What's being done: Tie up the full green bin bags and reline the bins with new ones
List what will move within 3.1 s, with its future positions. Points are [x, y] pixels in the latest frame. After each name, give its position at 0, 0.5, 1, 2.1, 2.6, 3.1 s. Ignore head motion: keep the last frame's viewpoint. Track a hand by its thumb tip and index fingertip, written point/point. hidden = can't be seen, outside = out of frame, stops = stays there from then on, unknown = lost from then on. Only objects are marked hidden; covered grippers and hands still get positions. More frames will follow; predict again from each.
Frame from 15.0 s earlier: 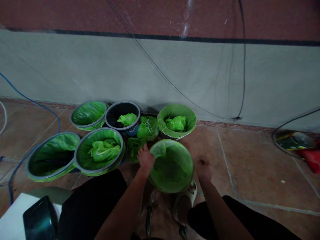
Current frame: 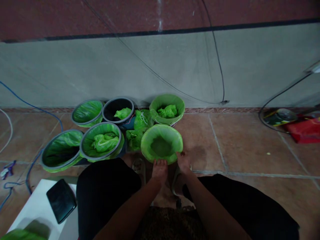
small bin with light green liner: [162, 145] [168, 146] [168, 145] [166, 150] stops
left hand: [164, 168]/[166, 161] [154, 157]/[159, 157] [173, 173]/[177, 165] [176, 158]/[174, 153] [187, 148]/[184, 150] [179, 150]/[180, 153]

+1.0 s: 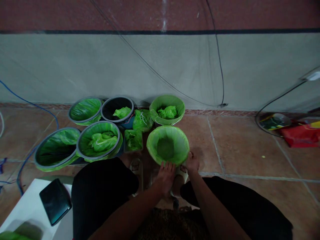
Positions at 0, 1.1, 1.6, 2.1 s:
small bin with light green liner: [167, 146] [166, 151] stops
left hand: [172, 175]/[176, 166] [175, 160]/[173, 154] [186, 149]/[183, 151] [177, 151]/[179, 154]

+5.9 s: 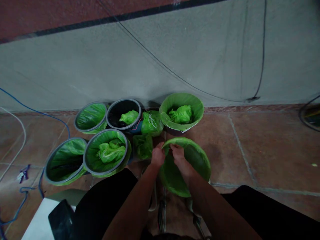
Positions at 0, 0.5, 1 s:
right hand: [169, 143]/[168, 146] [174, 149]/[172, 148] unknown

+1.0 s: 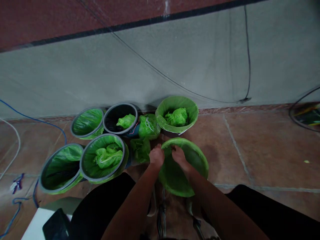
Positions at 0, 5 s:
small bin with light green liner: [183, 167] [181, 134]
left hand: [162, 152]/[161, 148] [169, 147]/[170, 149]

